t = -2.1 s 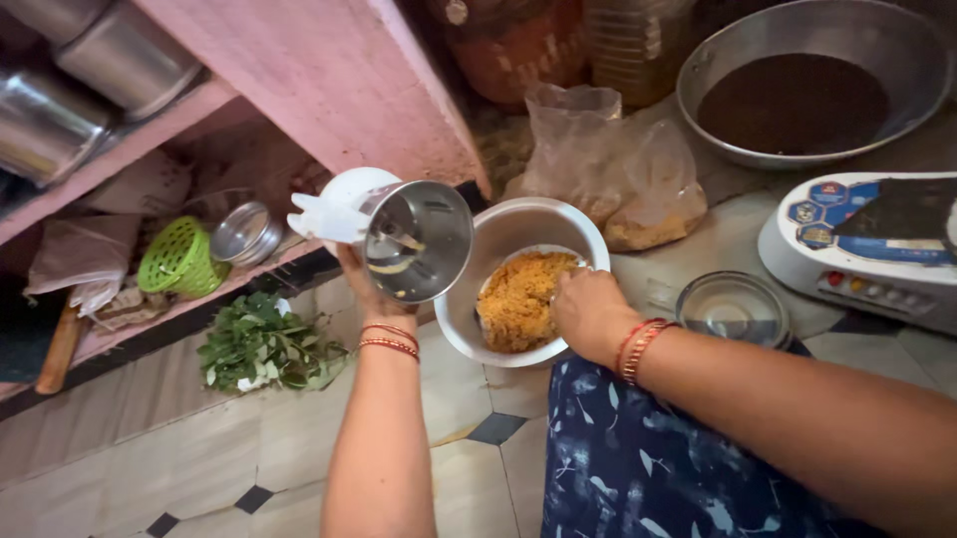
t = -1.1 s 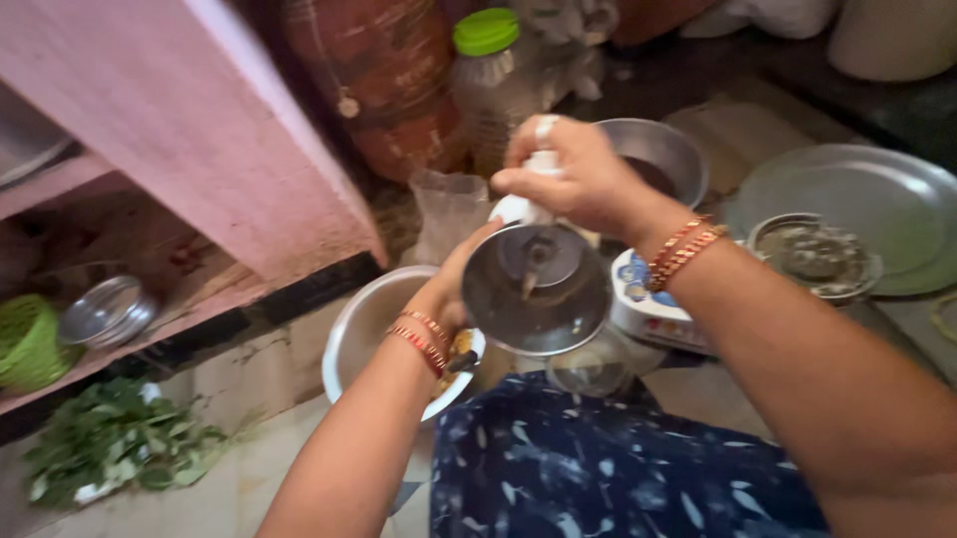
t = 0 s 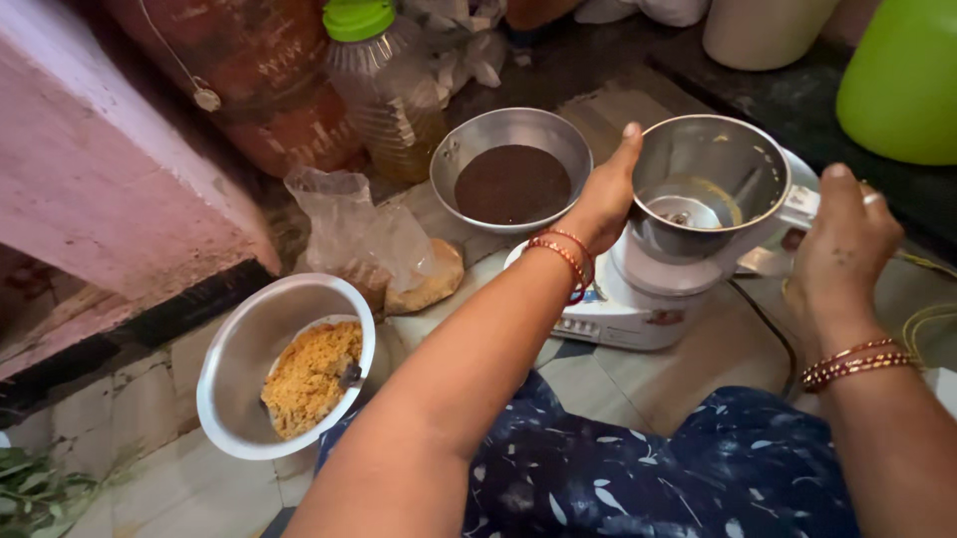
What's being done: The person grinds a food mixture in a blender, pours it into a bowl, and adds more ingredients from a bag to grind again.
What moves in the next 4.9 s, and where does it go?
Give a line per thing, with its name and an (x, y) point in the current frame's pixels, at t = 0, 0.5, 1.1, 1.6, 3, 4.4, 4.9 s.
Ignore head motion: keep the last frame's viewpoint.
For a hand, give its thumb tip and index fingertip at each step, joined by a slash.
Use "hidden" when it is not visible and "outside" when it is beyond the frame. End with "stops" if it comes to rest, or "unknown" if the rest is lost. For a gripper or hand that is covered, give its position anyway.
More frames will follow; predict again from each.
clear plastic ingredient bag: (419, 265) (419, 265) (432, 269) (419, 239) (751, 133) (709, 132) (713, 107)
left hand: (631, 129)/(663, 151) (656, 110)/(692, 134) (429, 255)/(382, 225) (400, 142)/(396, 139) (650, 71)/(645, 46) (580, 71)/(578, 75) (575, 40)/(572, 49)
right hand: (840, 175)/(820, 194) (808, 219)/(796, 229) (820, 216)/(789, 227) (600, 314)/(637, 262) (777, 138)/(783, 37) (840, 61)/(844, 57) (882, 16)/(889, 5)

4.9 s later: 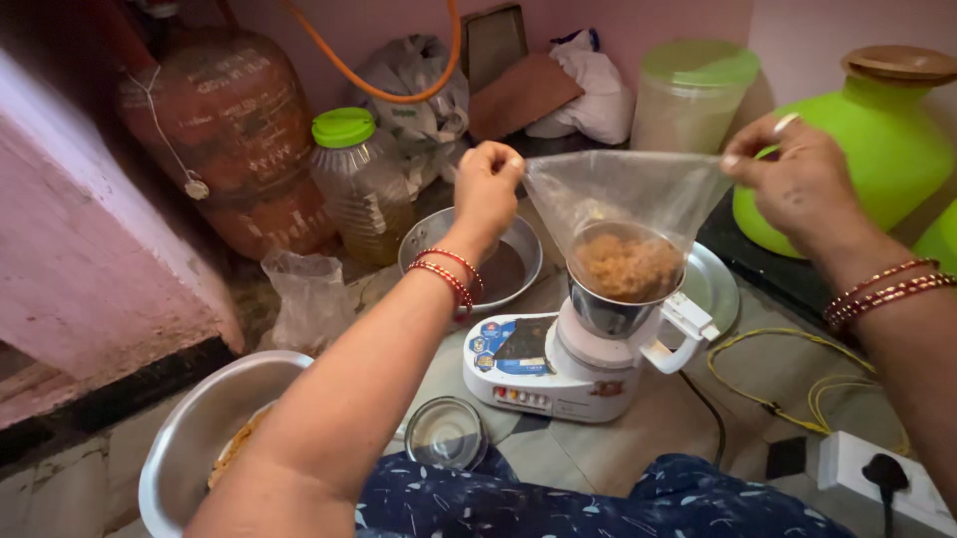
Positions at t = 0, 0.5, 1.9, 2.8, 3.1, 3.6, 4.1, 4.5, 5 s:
clear plastic ingredient bag: (622, 217) (636, 193) (647, 127) (248, 296) outside outside outside stops
left hand: (519, 161)/(518, 168) (515, 127)/(515, 136) (595, 238)/(572, 192) (251, 354)/(256, 349) outside (118, 511)/outside (432, 397)/(422, 384) (431, 422)/(422, 416) (419, 403)/(411, 397)
right hand: (726, 165)/(729, 158) (762, 107)/(775, 108) (709, 179)/(701, 174) (525, 318)/(528, 300) (510, 447)/(510, 428) (522, 465)/(527, 457) (520, 436)/(526, 431) (512, 425)/(518, 433) (636, 262)/(645, 247)

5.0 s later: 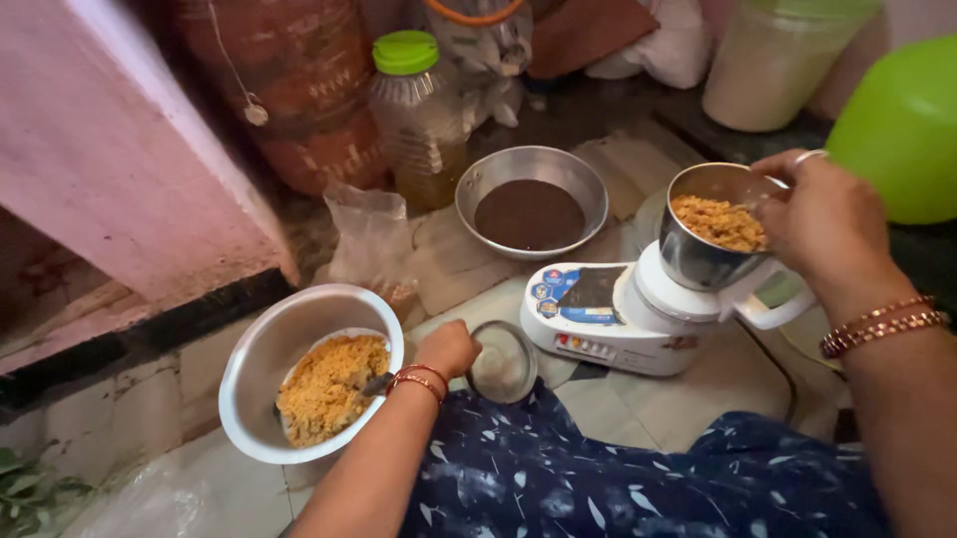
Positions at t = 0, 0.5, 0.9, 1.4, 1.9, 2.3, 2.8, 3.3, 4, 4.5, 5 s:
clear round blender lid: (501, 362) (646, 231) (828, 119) (748, 193) (723, 216) (729, 210) (710, 205) stops
left hand: (473, 348)/(464, 342) (619, 275)/(630, 289) (653, 165)/(623, 183) (762, 172)/(741, 143) (732, 184)/(718, 165) (721, 184)/(718, 163) (578, 348)/(568, 305) (573, 339)/(568, 301) stops
right hand: (746, 204)/(758, 187) (674, 314)/(630, 306) (929, 166)/(906, 171) (792, 219)/(812, 209) (738, 197)/(728, 171) (742, 194)/(746, 155) (705, 267)/(728, 172) (712, 280)/(732, 164) stops

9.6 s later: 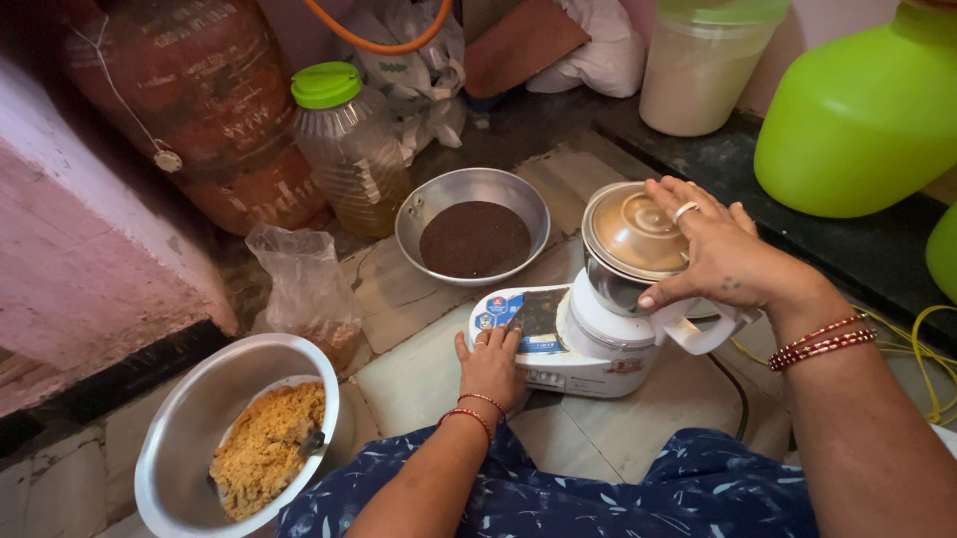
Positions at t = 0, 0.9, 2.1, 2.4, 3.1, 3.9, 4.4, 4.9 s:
steel blender jar with white handle: (628, 267) (628, 267) (637, 261) (642, 274) (652, 256) (542, 297) (273, 370) (176, 401)
clear round blender lid: (640, 230) (637, 235) (656, 223) (649, 225) (525, 164) (431, 399) (359, 435) (359, 435)
left hand: (521, 373)/(517, 331) (503, 361)/(514, 334) (639, 313)/(609, 244) (716, 308)/(776, 245) (465, 138)/(451, 102) (396, 361)/(401, 366) (103, 385)/(111, 380) (162, 365)/(185, 347)
right hand: (641, 309)/(655, 184) (644, 310)/(655, 187) (763, 292)/(722, 280) (756, 293)/(705, 277) (779, 284)/(727, 289) (681, 253)/(656, 262) (248, 361)/(257, 313) (188, 462)/(198, 455)

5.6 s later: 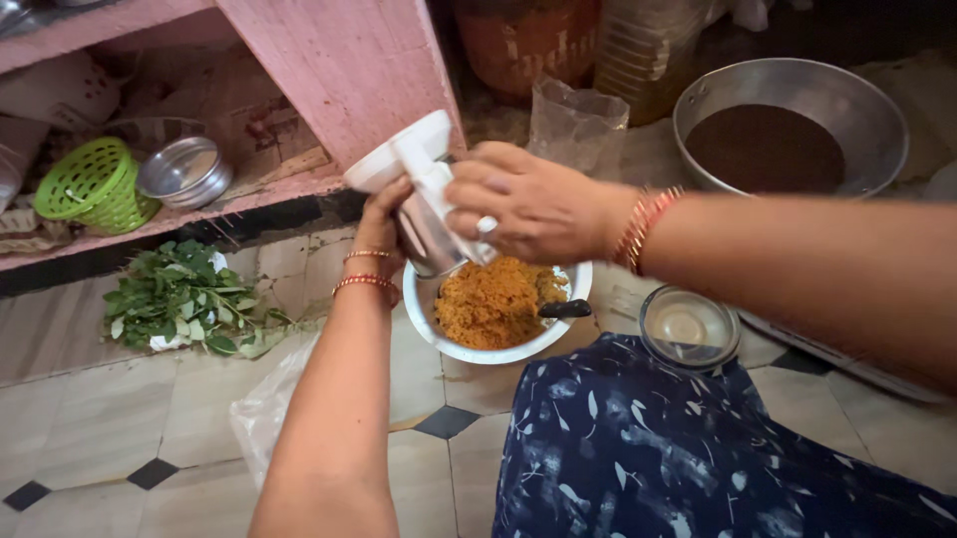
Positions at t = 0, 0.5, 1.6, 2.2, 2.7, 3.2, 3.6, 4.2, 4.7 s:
steel blender jar with white handle: (423, 209) (405, 219) (429, 228) (430, 242) (432, 231) (438, 237) (446, 244) (437, 249) (438, 248)
black-handled knife: (559, 309) hidden (469, 207) (497, 278) (458, 280) (498, 261) (499, 228) (490, 274) (460, 293)
left hand: (408, 180)/(419, 168) (336, 198)/(369, 180) (362, 217)/(400, 194) (364, 227)/(402, 207) (368, 225)/(413, 202) (379, 222)/(414, 212) (389, 224)/(416, 215) (375, 233)/(407, 215) (370, 234)/(409, 211)
right hand: (493, 247)/(461, 229) (548, 307)/(553, 309) (498, 221)/(498, 212) (498, 272)/(493, 278) (474, 275)/(498, 306) (505, 269)/(500, 256) (525, 233)/(485, 201) (509, 288)/(488, 272) (464, 280)/(453, 284)

